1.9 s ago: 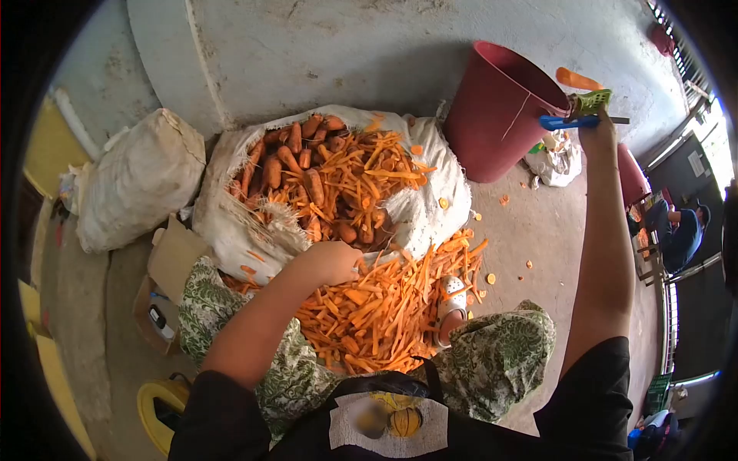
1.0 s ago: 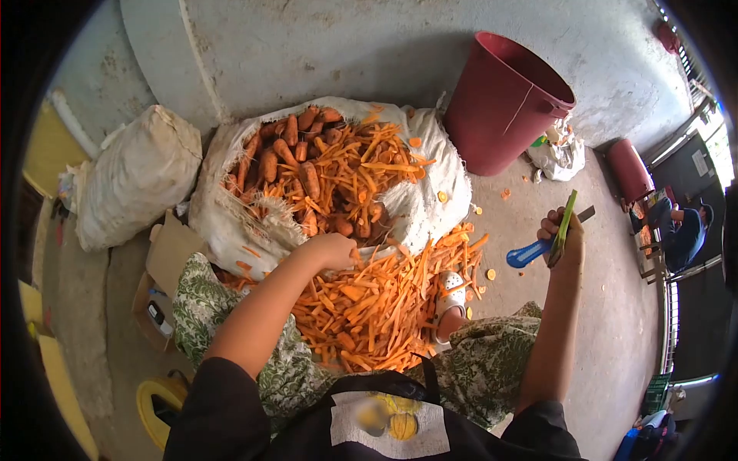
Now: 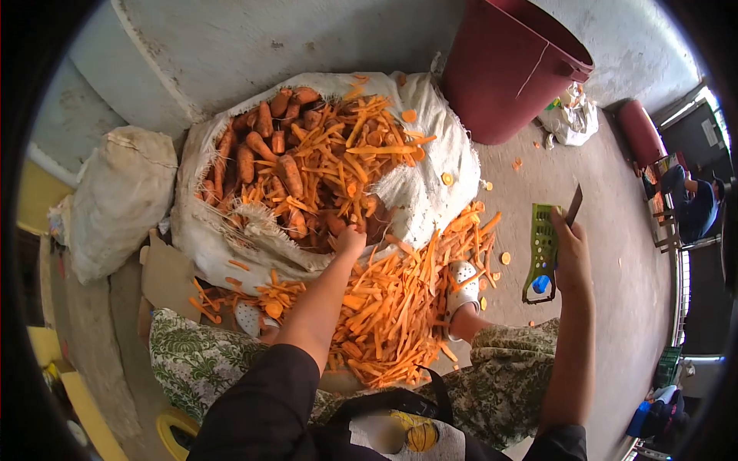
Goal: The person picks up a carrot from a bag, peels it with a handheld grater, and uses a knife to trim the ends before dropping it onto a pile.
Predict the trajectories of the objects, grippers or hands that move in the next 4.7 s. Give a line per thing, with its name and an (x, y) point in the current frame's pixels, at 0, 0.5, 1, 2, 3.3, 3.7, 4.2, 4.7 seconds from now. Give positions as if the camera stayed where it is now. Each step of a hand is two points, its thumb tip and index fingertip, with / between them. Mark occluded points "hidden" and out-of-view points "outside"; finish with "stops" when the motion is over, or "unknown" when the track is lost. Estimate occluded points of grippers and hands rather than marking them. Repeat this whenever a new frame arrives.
green handheld grater-peeler: (541, 250) (529, 253) (532, 248) (545, 246) (412, 305) (385, 311) (404, 291) (392, 299)
blue-handled knife: (563, 233) (550, 226) (553, 223) (559, 225) (469, 273) (423, 303) (448, 267) (439, 275)
thick carrot: hidden hidden hidden (382, 215) (398, 333) (383, 337) stops
left hand: (362, 234)/(357, 231) (394, 243)/(386, 225) (409, 252)/(402, 250) (393, 227)/(394, 224) (378, 285)/(418, 292) (366, 294)/(399, 297) (372, 288)/(404, 288) (370, 288)/(400, 291)
right hand: (555, 208)/(545, 220) (537, 213)/(531, 226) (539, 209)/(535, 225) (548, 216)/(554, 225) (447, 257)/(437, 273) (384, 295)/(409, 259) (421, 255)/(419, 231) (412, 259)/(426, 241)

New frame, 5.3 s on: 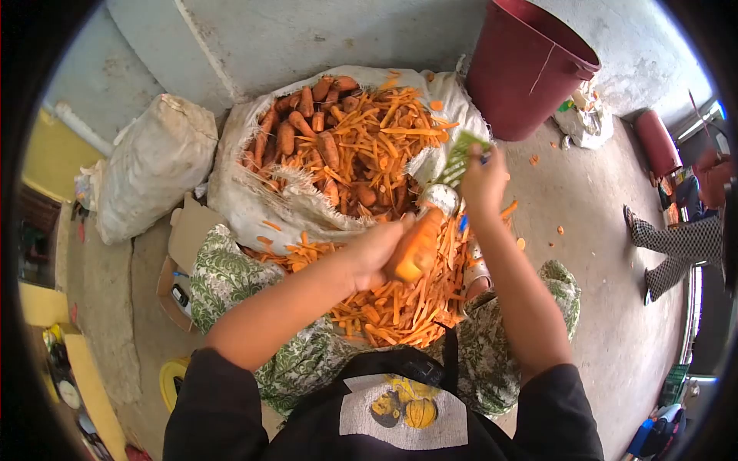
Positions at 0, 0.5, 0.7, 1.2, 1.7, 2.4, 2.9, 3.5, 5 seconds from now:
green handheld grater-peeler: (457, 165) (418, 193) (408, 201) (474, 153) (402, 192) (410, 186) (420, 183) (410, 203) (462, 161)
blue-handled knife: (476, 179) (451, 180) (442, 185) (480, 185) (435, 175) (447, 173) (448, 178) (442, 183) (493, 162)
thick carrot: (416, 245) (403, 242) (400, 243) (408, 249) (392, 236) (393, 237) (400, 241) (403, 242) (410, 239)
left hand: (411, 216)/(434, 239) (396, 200)/(419, 207) (394, 206)/(415, 210) (407, 213)/(423, 230) (387, 200)/(409, 205) (390, 194)/(413, 206) (401, 207)/(421, 219) (402, 202)/(424, 217) (409, 208)/(428, 223)
right hand: (475, 145)/(479, 154) (434, 159)/(436, 166) (424, 166)/(431, 165) (491, 136)/(488, 143) (417, 157)/(423, 158) (431, 151)/(426, 157) (443, 153)/(446, 165) (427, 167)/(436, 160) (484, 136)/(476, 147)

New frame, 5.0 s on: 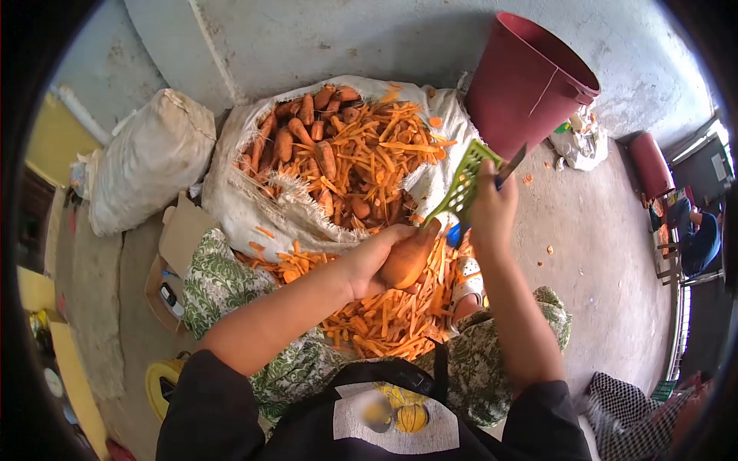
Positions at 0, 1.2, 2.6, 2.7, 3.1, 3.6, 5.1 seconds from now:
green handheld grater-peeler: (464, 184) (426, 215) (473, 188) (490, 186) (421, 227) (478, 189) (420, 212)
blue-handled knife: (494, 187) (464, 207) (495, 191) (509, 198) (455, 211) (493, 209) hidden
thick carrot: (408, 257) (402, 262) (416, 271) (416, 271) (406, 266) (402, 253) (416, 277)
left hand: (409, 227)/(426, 242) (405, 226)/(424, 238) (419, 242)/(434, 262) (420, 241)/(435, 260) (406, 224)/(425, 234) (413, 237)/(418, 244) (440, 297)/(445, 261)
right hand: (487, 161)/(478, 171) (451, 185)/(449, 190) (492, 172)/(492, 183) (511, 171)/(507, 183) (443, 193)/(446, 194) (498, 166)/(493, 174) (428, 216)/(429, 211)

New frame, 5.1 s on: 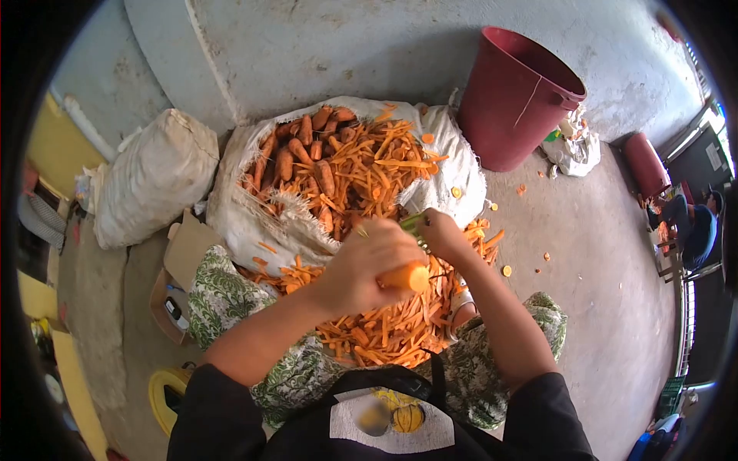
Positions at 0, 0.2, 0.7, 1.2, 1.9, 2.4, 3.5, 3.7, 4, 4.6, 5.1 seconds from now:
green handheld grater-peeler: (411, 224) (393, 280) (402, 253) (404, 263) (401, 268) (430, 232) (520, 158) (578, 94) (515, 193) (490, 263) (499, 263)
blue-handled knife: hidden (414, 290) (406, 222) (405, 233) (407, 235) (457, 263) (547, 177) (594, 106) (529, 201) (495, 244) (500, 246)
thick carrot: (401, 275) (399, 250) (376, 226) (380, 222) (384, 236) (384, 252) (510, 137) (548, 49) hidden hidden hidden
left hand: (424, 293)/(426, 260) (410, 273)/(423, 242) (382, 250)/(375, 218) (386, 244)/(383, 216) (384, 250)/(385, 228) (391, 273)/(394, 244) (359, 286)/(354, 263) (357, 283)/(353, 262) (362, 254)/(353, 247) (362, 247)/(359, 251) (390, 236)/(387, 232)
right hand: (418, 226)/(420, 222) (377, 243)/(368, 233) (402, 224)/(409, 211) (405, 238)/(413, 225) (403, 243)/(409, 226) (437, 209)/(440, 212) (506, 146)/(499, 142) (581, 76)/(579, 80) (520, 165)/(518, 170) (486, 243)/(493, 245) (494, 245)/(500, 248)

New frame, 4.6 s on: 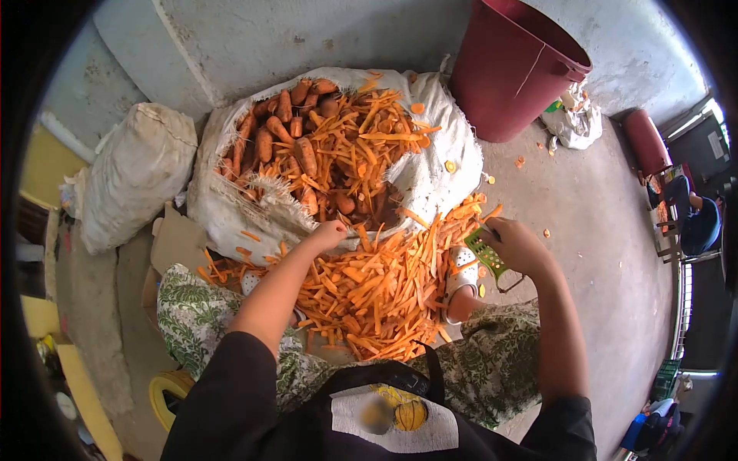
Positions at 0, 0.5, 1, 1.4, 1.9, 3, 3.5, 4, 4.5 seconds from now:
green handheld grater-peeler: (490, 256) (500, 253) (504, 258) (508, 260) (509, 257) (495, 233) (399, 239) (394, 222) (483, 178)
blue-handled knife: (496, 234) (501, 233) (507, 240) (511, 242) (511, 239) hidden (438, 208) (430, 198) (503, 193)
tapered carrot: hidden hidden hidden (386, 194) (384, 195) (436, 279) (395, 287) (382, 271) (378, 272)
left hand: (347, 232)/(344, 236) (378, 217)/(375, 213) (395, 198)/(377, 198) (392, 193)/(381, 199) (381, 200)/(377, 207) (446, 246)/(460, 257) (393, 240)/(417, 244) (379, 225)/(394, 235) (381, 235)/(405, 251)
right hand: (486, 234)/(494, 235) (495, 233)/(501, 235) (501, 240)/(508, 243) (504, 241)/(510, 245) (504, 239)/(507, 242) (501, 209)/(501, 210) (419, 193)/(420, 218) (419, 178)/(421, 202) (513, 159)/(498, 172)

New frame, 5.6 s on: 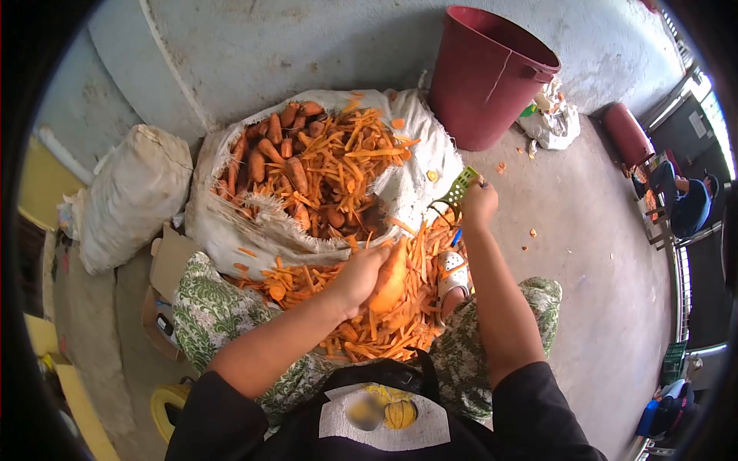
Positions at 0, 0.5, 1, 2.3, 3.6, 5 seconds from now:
green handheld grater-peeler: (457, 191) (383, 233) (455, 194) (389, 236) (391, 220) (385, 233)
blue-handled knife: (469, 211) (415, 212) (465, 213) (418, 214) (424, 201) (418, 210)
tapered carrot: (389, 278) (378, 270) (398, 289) (384, 270) (377, 265) (381, 270)
left hand: (384, 239)/(404, 257) (376, 231)/(394, 232) (400, 262)/(422, 275) (378, 234)/(394, 240) (377, 234)/(394, 243) (376, 234)/(395, 235)
right hand: (478, 177)/(471, 189) (402, 196)/(404, 213) (475, 175)/(467, 185) (408, 197)/(408, 213) (413, 181)/(406, 198) (405, 194)/(403, 213)

